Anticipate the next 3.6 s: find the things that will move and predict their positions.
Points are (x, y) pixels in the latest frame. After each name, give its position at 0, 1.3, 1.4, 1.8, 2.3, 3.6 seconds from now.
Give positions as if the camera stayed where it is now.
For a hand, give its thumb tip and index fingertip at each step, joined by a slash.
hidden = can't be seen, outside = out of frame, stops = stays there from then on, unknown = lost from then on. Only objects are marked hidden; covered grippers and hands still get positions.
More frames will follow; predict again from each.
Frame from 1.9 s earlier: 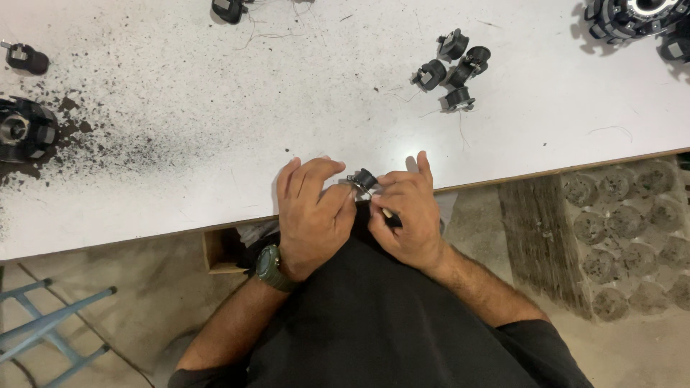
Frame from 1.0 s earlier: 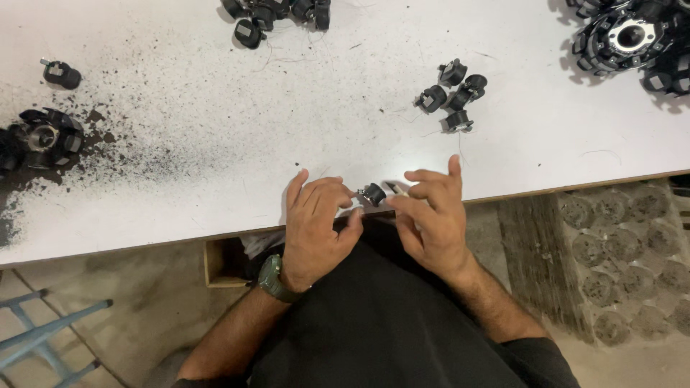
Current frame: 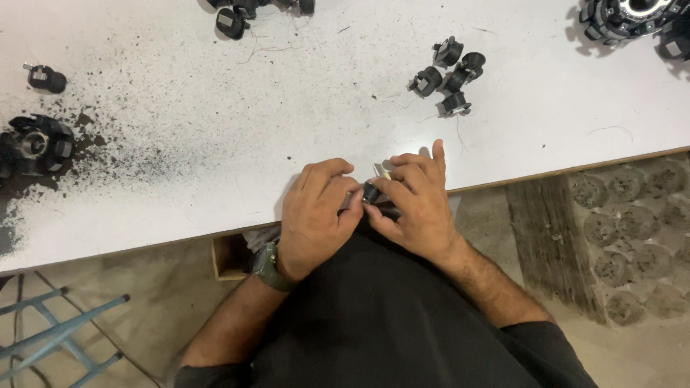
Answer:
small black coil: (371, 192) (413, 152) (426, 132) (433, 58) outside outside
small black coil: (46, 79) (46, 79) (46, 79) (46, 79) (46, 79) (255, 204)
small yellowish thread snips: (384, 174) (449, 159) (447, 152) (418, 52) (318, 115) (427, 163)
left hand: (355, 196)/(352, 189) (368, 193)/(363, 188) (346, 184)/(341, 180) (218, 194)/(211, 189) (87, 172)/(73, 149) (268, 212)/(249, 188)
right hand: (368, 207)/(374, 183) (435, 165)/(446, 154) (435, 154)/(443, 147) (421, 59)/(418, 42) (323, 123)/(311, 110) (427, 167)/(431, 160)

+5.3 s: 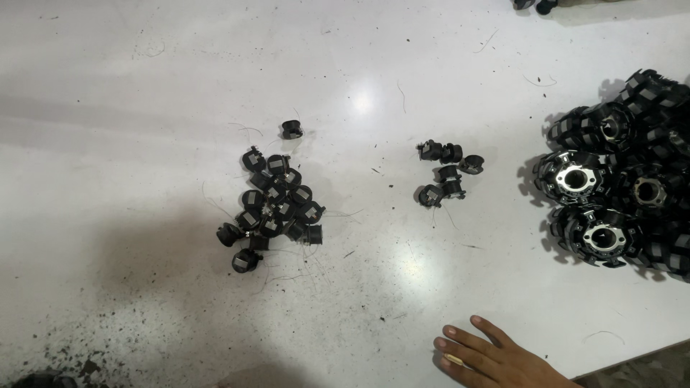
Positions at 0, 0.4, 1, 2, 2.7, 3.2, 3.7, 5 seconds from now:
small black coil: hidden hidden outside (361, 364) (369, 358) (367, 363) stops
small yellowish thread snips: (454, 359) (451, 358) (454, 329) (390, 356) (388, 348) (399, 358) outside outside
right hand: (464, 387)/(442, 350) (452, 371)/(436, 355) (458, 385)/(446, 329) (391, 378)/(387, 365) (371, 381)/(379, 358) (381, 383)/(390, 373) outside outside

